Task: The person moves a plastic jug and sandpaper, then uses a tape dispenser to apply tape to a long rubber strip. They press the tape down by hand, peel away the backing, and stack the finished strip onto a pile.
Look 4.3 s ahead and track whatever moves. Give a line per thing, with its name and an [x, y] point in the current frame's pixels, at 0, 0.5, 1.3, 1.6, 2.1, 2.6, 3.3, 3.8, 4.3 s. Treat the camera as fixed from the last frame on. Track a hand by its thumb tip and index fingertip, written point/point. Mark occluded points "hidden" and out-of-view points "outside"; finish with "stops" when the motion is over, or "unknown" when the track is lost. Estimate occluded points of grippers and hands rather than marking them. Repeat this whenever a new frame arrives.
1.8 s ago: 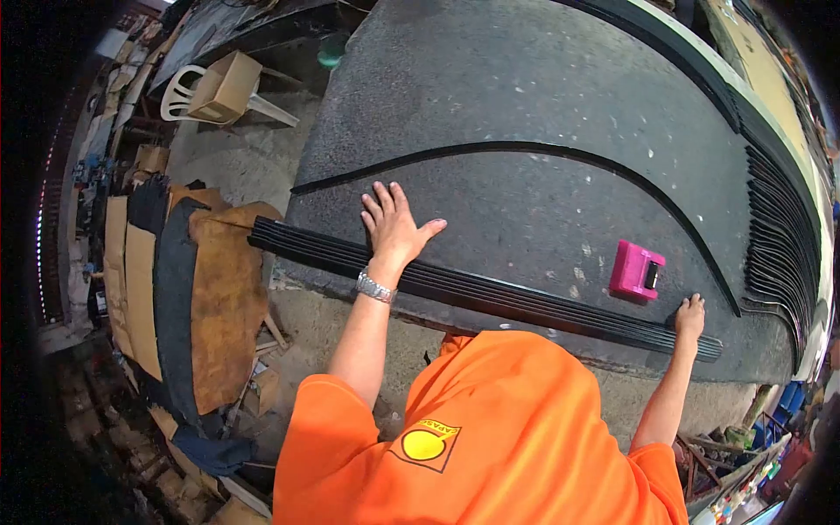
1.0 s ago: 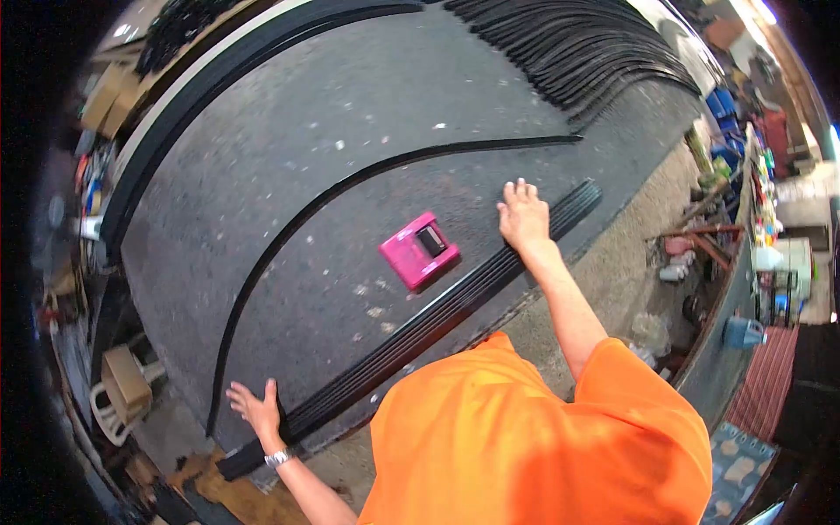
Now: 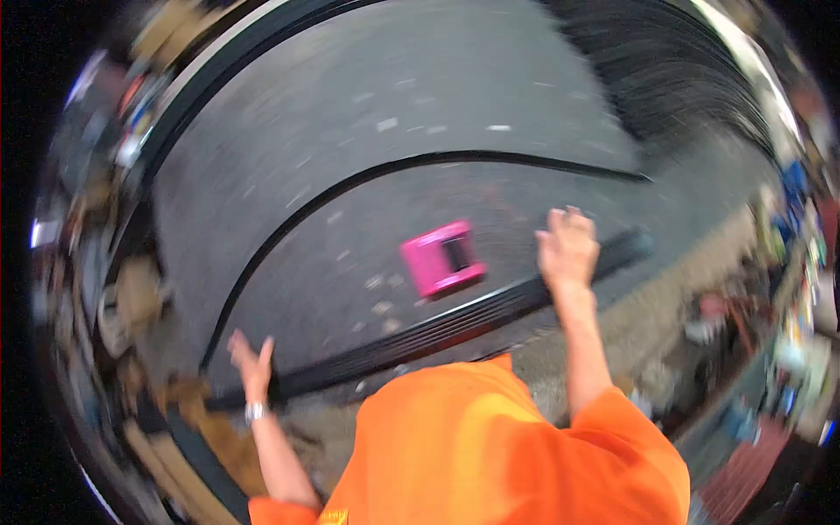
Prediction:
long black rubber strip: [357, 179] [357, 179] [359, 185] [361, 191] [355, 204] stops
left hand: [269, 342]/[236, 332] [273, 342]/[237, 340] [205, 373]/[189, 365] [211, 381]/[204, 377] stops
right hand: [542, 235]/[557, 216] [549, 213]/[554, 189] [313, 329]/[304, 306] [260, 366]/[241, 350] [232, 390]/[209, 376] [229, 386]/[206, 369] [228, 390]/[206, 374] [234, 360]/[210, 339] [229, 390]/[206, 374]

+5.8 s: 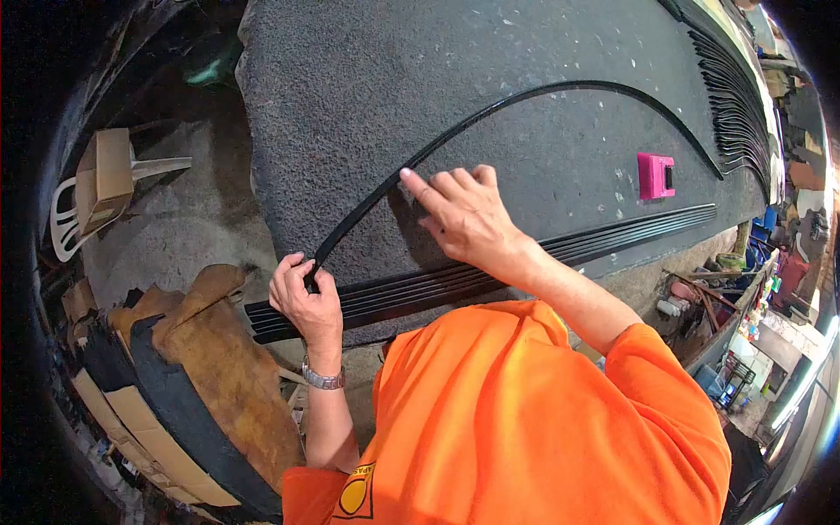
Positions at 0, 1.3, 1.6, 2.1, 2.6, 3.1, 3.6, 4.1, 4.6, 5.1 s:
long black rubber strip: [512, 98] [508, 88] [506, 90] [504, 91] [510, 80] [568, 78] [568, 78] [590, 97] [563, 71] [542, 114]
left hand: [316, 272]/[309, 266] [317, 270]/[308, 267] [318, 270]/[309, 266] [317, 270]/[309, 267] [312, 266]/[296, 253] [407, 221]/[374, 191] [590, 101]/[593, 61] [595, 88]/[592, 78] [533, 91]/[529, 80] [521, 133]/[526, 121]
right hand: [429, 221]/[410, 175] [447, 198]/[432, 158] [445, 195]/[427, 162] [443, 200]/[423, 164] [521, 230]/[518, 210] [687, 199]/[694, 188] [690, 189]/[693, 179] [706, 163]/[716, 140] [694, 97]/[691, 77] [665, 110]/[672, 77]

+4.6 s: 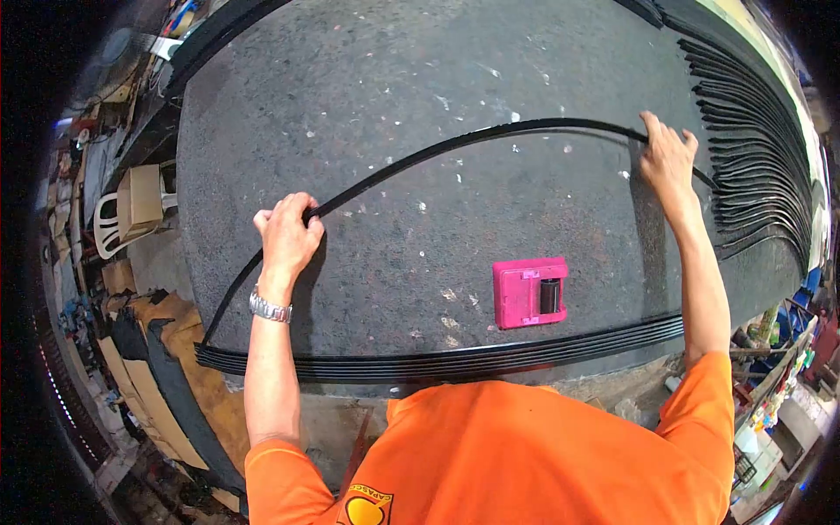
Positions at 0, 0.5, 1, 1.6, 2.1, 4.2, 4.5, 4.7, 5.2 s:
long black rubber strip: [444, 146] [423, 202] [419, 208] [404, 216] [405, 214] [366, 239] [367, 237] [369, 235] [372, 229]
left hand: [312, 221]/[310, 208] [302, 266]/[300, 255] [303, 267]/[301, 256] [302, 266]/[302, 256] [302, 265]/[301, 257] [263, 294]/[260, 284] stops
right hand: [655, 149]/[645, 114] [543, 192]/[532, 136] [416, 263]/[411, 209] [357, 291]/[340, 245] [377, 278]/[367, 230] [308, 307]/[296, 267] [304, 313]/[290, 273] stops

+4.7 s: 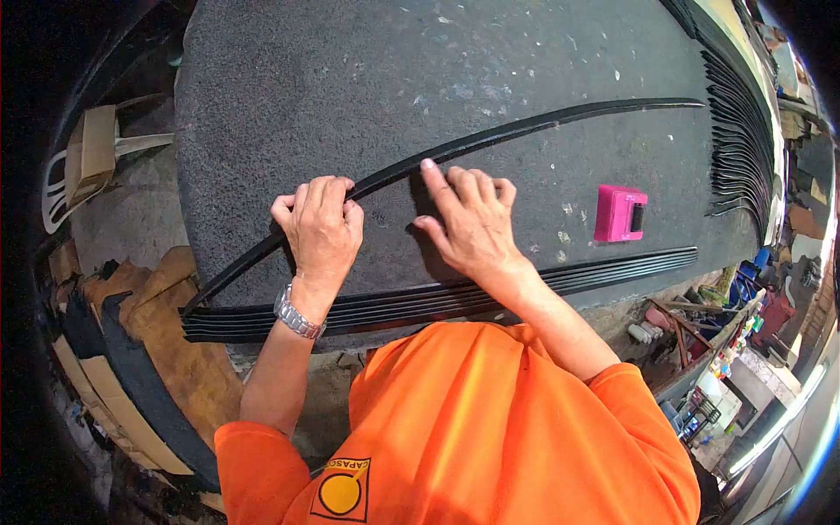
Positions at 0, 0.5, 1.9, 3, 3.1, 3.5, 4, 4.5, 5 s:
long black rubber strip: [449, 150] [459, 147] [473, 134] [488, 135] [489, 135] [489, 134] [483, 136] [473, 140] [466, 141]
left hand: [344, 203]/[348, 186] [347, 201]/[349, 186] [290, 224]/[293, 207] [286, 228]/[285, 212] stops
right hand: [425, 222]/[432, 164] [423, 222]/[433, 165] [531, 207]/[551, 163] [544, 161]/[568, 123] [550, 158]/[575, 121] [550, 156]/[574, 118] [495, 182]/[510, 134] [461, 198]/[464, 149] [447, 206]/[446, 154]

